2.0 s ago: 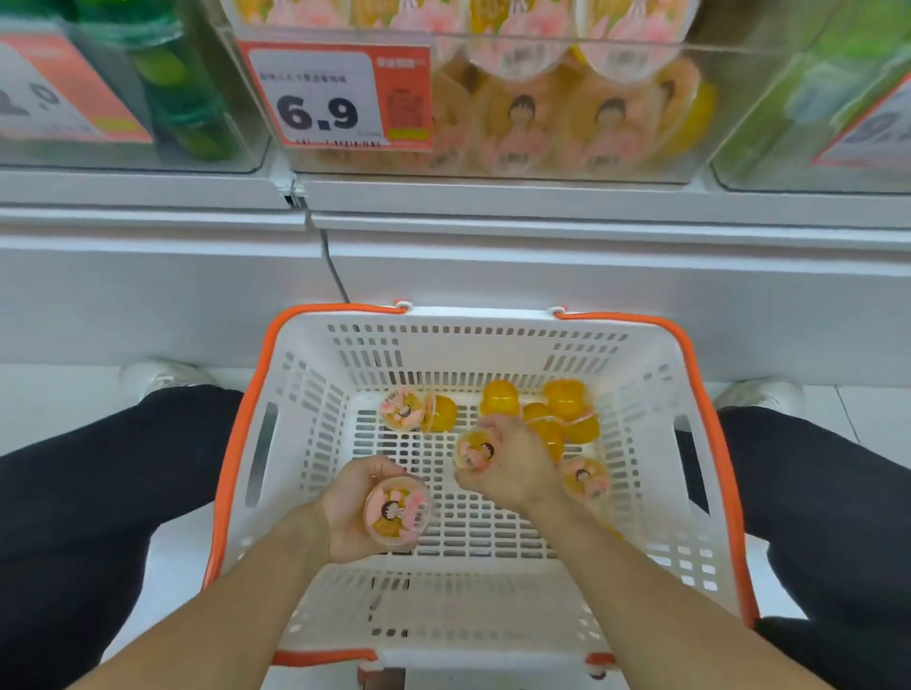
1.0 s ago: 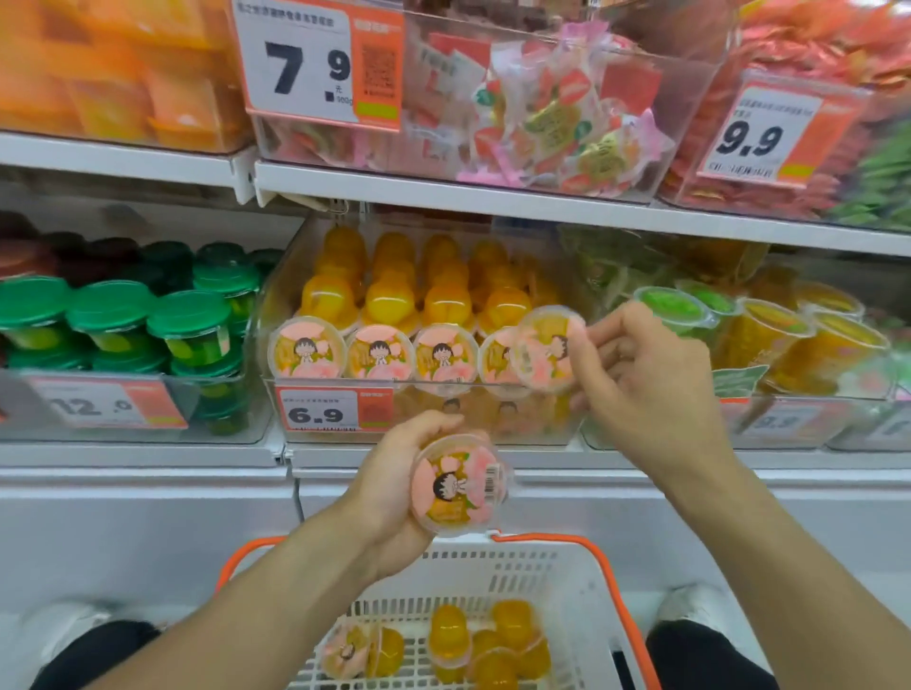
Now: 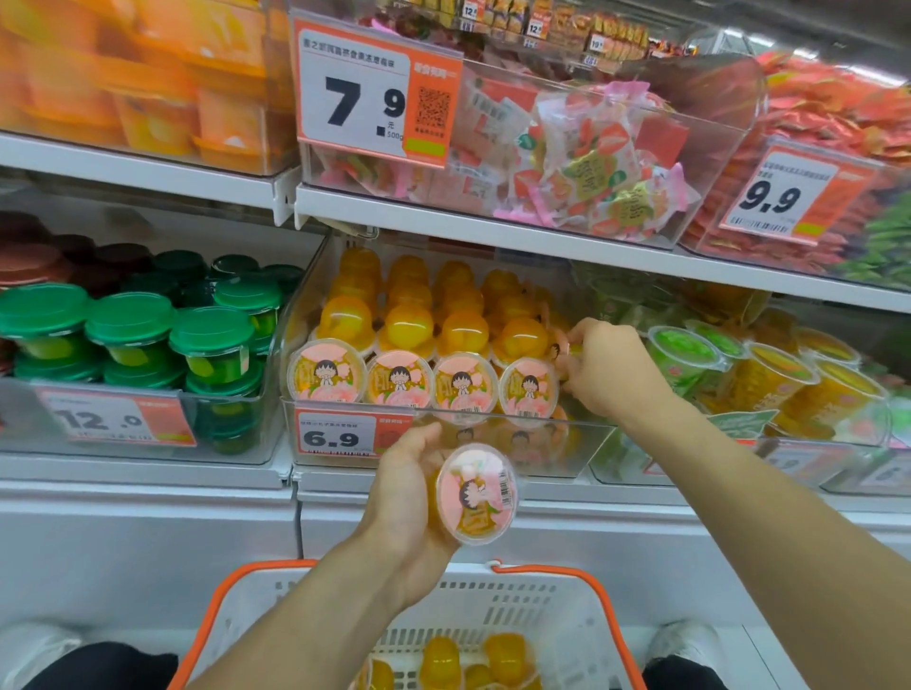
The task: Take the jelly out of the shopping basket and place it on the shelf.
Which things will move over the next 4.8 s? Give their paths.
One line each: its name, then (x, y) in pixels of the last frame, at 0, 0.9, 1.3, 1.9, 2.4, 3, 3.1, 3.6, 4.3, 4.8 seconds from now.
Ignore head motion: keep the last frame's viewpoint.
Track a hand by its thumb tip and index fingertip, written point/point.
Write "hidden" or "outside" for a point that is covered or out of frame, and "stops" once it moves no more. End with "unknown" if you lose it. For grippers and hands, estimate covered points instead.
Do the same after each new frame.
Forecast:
orange jelly cup with pink cartoon lid: (474, 494) (538, 492) (597, 372) (577, 386) hidden hidden hidden (587, 394) stops
orange jelly cup with pink cartoon lid: (342, 688) (342, 688) (342, 688) (342, 688) (342, 688) (342, 688) (342, 688) (342, 688) (338, 678) outside
left hand: (448, 425)/(494, 450) (552, 485)/(539, 459) (525, 451)/(545, 402) (505, 494)/(504, 410) (499, 496)/(508, 410) (502, 487)/(520, 404) (502, 487)/(521, 402) (502, 572)/(509, 574) outside/(350, 650) outside
right hand: (566, 350)/(577, 345) (564, 498)/(575, 475) (615, 355)/(630, 370) (569, 383)/(584, 368) (551, 398)/(543, 361) (547, 361)/(541, 349) (547, 364)/(541, 349) (555, 491)/(554, 484) outside/(492, 650) outside

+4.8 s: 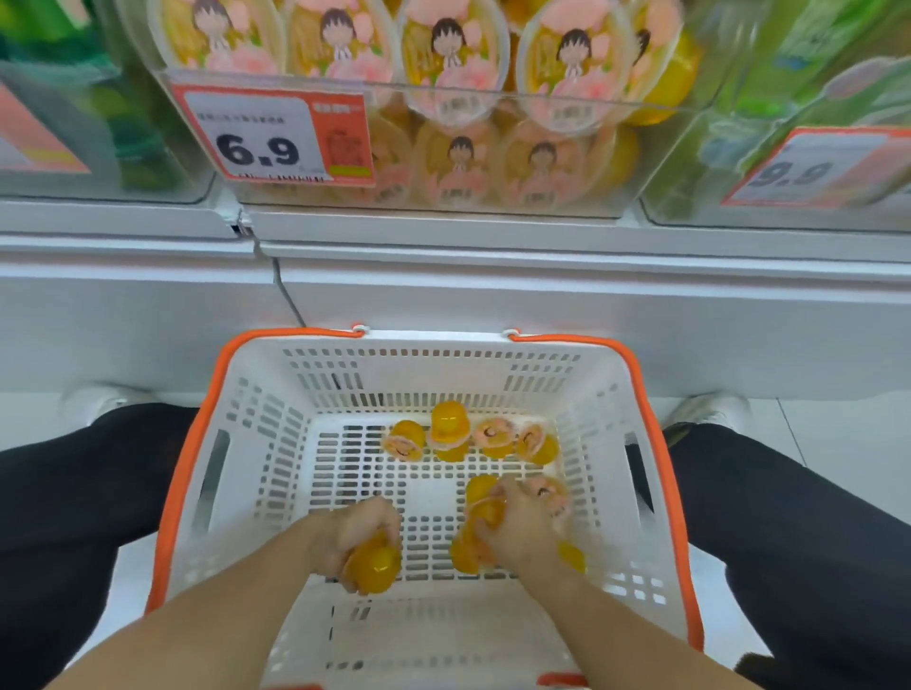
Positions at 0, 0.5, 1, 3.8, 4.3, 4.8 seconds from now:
orange jelly cup with pink cartoon lid: (487, 505) (474, 390) (447, 269) outside stops
orange jelly cup with pink cartoon lid: (373, 565) (369, 462) (340, 317) (470, 88) outside outside
left hand: (399, 551)/(385, 552) (433, 380)/(438, 443) (434, 236)/(430, 279) (468, 93)/(426, 42) (375, 120)/(390, 111) (375, 134)/(388, 133)
right hand: (480, 516)/(490, 495) (461, 426)/(469, 355) (471, 257)/(487, 225) (510, 100)/(517, 75) unknown

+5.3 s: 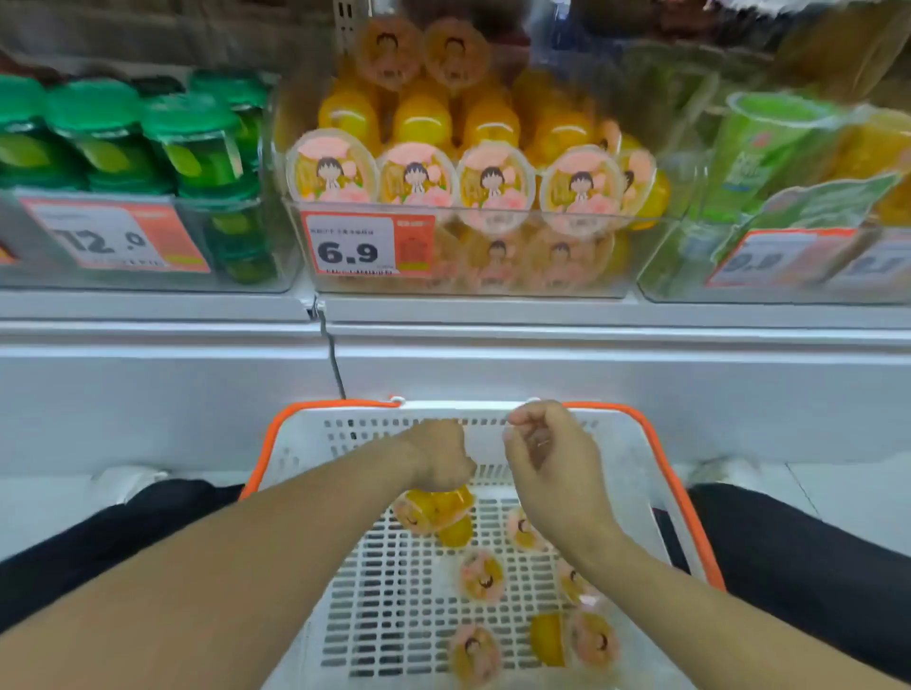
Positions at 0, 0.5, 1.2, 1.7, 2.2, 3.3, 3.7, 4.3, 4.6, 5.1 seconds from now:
orange jelly cup with pink cartoon lid: (551, 639) (545, 644) (531, 503) (561, 361) (518, 293) (552, 51) (538, 53) (520, 56) stops
orange jelly cup with pink cartoon lid: (451, 504) (457, 501) (461, 498) (461, 428) (484, 368) (474, 291) (475, 283) (476, 271) (494, 234) (567, 242)
left hand: (468, 456)/(456, 464) (475, 565)/(472, 516) (437, 495)/(441, 497) (525, 317)/(547, 401) (557, 334)/(492, 300) (480, 232)/(483, 228) unknown
right hand: (510, 429)/(509, 422) (539, 645)/(539, 617) (514, 516)/(528, 482) (563, 399)/(539, 356) (530, 283)/(522, 310) (581, 88)/(588, 69) unknown

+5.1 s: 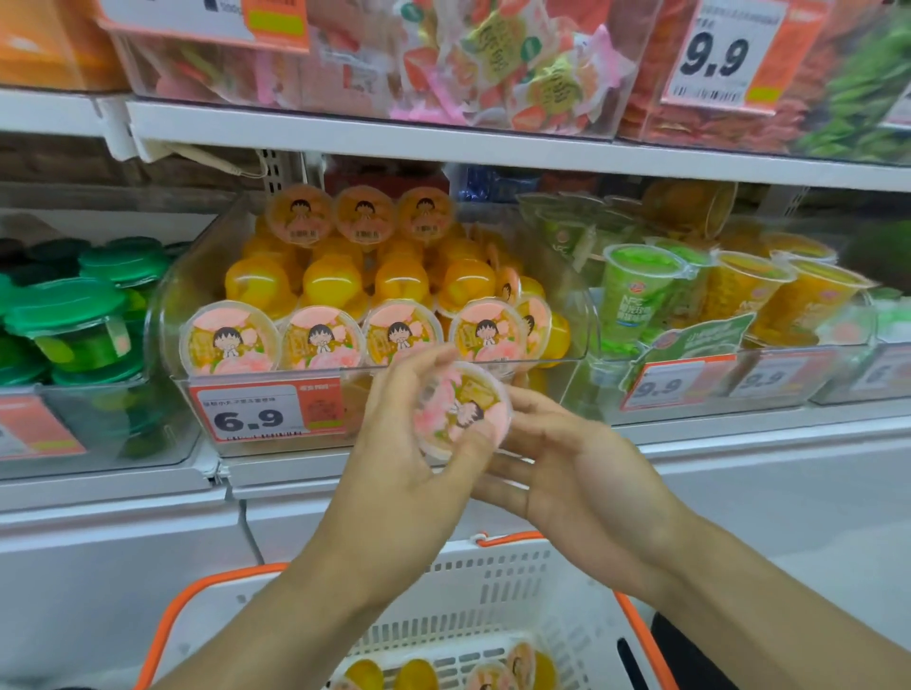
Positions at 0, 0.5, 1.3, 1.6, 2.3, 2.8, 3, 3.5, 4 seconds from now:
orange jelly cup with pink cartoon lid: (461, 413) (450, 443) (483, 210) stops
orange jelly cup with pink cartoon lid: outside outside outside outside outside outside outside outside (395, 546)
orange jelly cup with pink cartoon lid: outside outside outside outside outside outside outside outside (302, 605)
left hand: (494, 415)/(469, 348) (460, 418)/(460, 405) unknown
right hand: (493, 414)/(455, 389) (483, 429)/(490, 402) (469, 215)/(509, 202) (507, 211)/(519, 198) (476, 442)/(468, 433) outside outside outside (408, 565)/(413, 534)

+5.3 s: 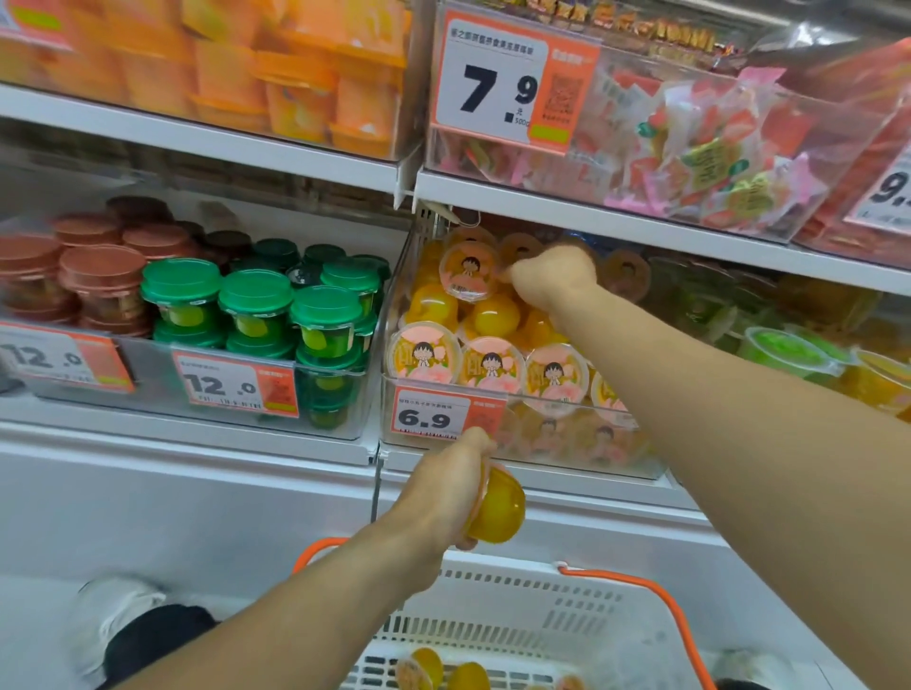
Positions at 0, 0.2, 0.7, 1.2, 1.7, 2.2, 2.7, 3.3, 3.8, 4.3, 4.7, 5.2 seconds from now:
orange jelly cup with pink cartoon lid: (492, 505) (496, 475) (568, 423) (543, 282) (534, 281) stops
orange jelly cup with pink cartoon lid: outside outside outside outside outside outside outside outside (547, 491) (588, 514) (596, 450) (589, 292)
orange jelly cup with pink cartoon lid: (420, 670) (420, 670) (420, 670) (420, 670) (420, 670) (420, 670) (428, 672) outside (491, 566) (524, 591) (555, 546) (541, 504)
left hand: (487, 433)/(497, 455) (483, 403)/(498, 422) (571, 408)/(538, 403) (503, 410)/(519, 415) (512, 429)/(534, 436) (497, 564)/(484, 578) outside/(429, 642) outside (557, 504)/(550, 518) (611, 530)/(590, 544) (599, 463)/(595, 487) (539, 446)/(562, 466)
right hand: (511, 267)/(521, 279) (515, 273)/(513, 288) (587, 447)/(593, 432) (560, 288)/(566, 295) (560, 295)/(577, 306) (551, 498)/(550, 507) outside/(525, 689) outside (591, 461)/(544, 502) (604, 500)/(596, 479) (620, 442)/(621, 433) (629, 288)/(628, 285)

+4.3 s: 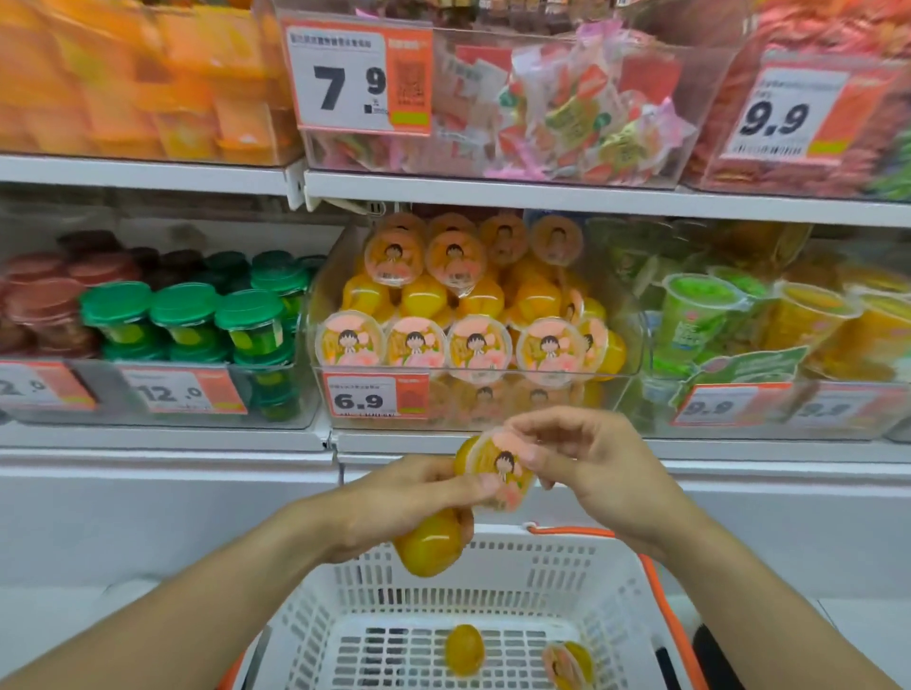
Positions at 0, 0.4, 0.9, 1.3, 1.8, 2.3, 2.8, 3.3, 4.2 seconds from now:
orange jelly cup with pink cartoon lid: (497, 468) (498, 407) (513, 261) (514, 262) (512, 260) (512, 260) (512, 260) (512, 260) hidden
orange jelly cup with pink cartoon lid: (430, 541) (454, 497) (454, 463) (475, 453) (484, 425) (555, 323) (569, 265) stops
orange jelly cup with pink cartoon lid: (464, 650) (464, 650) (464, 650) (464, 650) (464, 650) (464, 650) (464, 650) (464, 650) (475, 678)
left hand: (506, 478)/(505, 496) (491, 420)/(507, 443) (457, 412)/(479, 428) (475, 396)/(486, 411) (456, 370)/(482, 407) (483, 375)/(507, 405) (470, 403)/(495, 442) (497, 543)/(492, 568) (472, 653)/(485, 663)
right hand: (513, 453)/(506, 435) (521, 398)/(524, 391) (549, 253)/(552, 249) (548, 265)/(554, 265) (506, 337)/(516, 342) (581, 325)/(580, 314) (608, 262)/(611, 263) (563, 394)/(560, 388) (574, 677)/(570, 663)

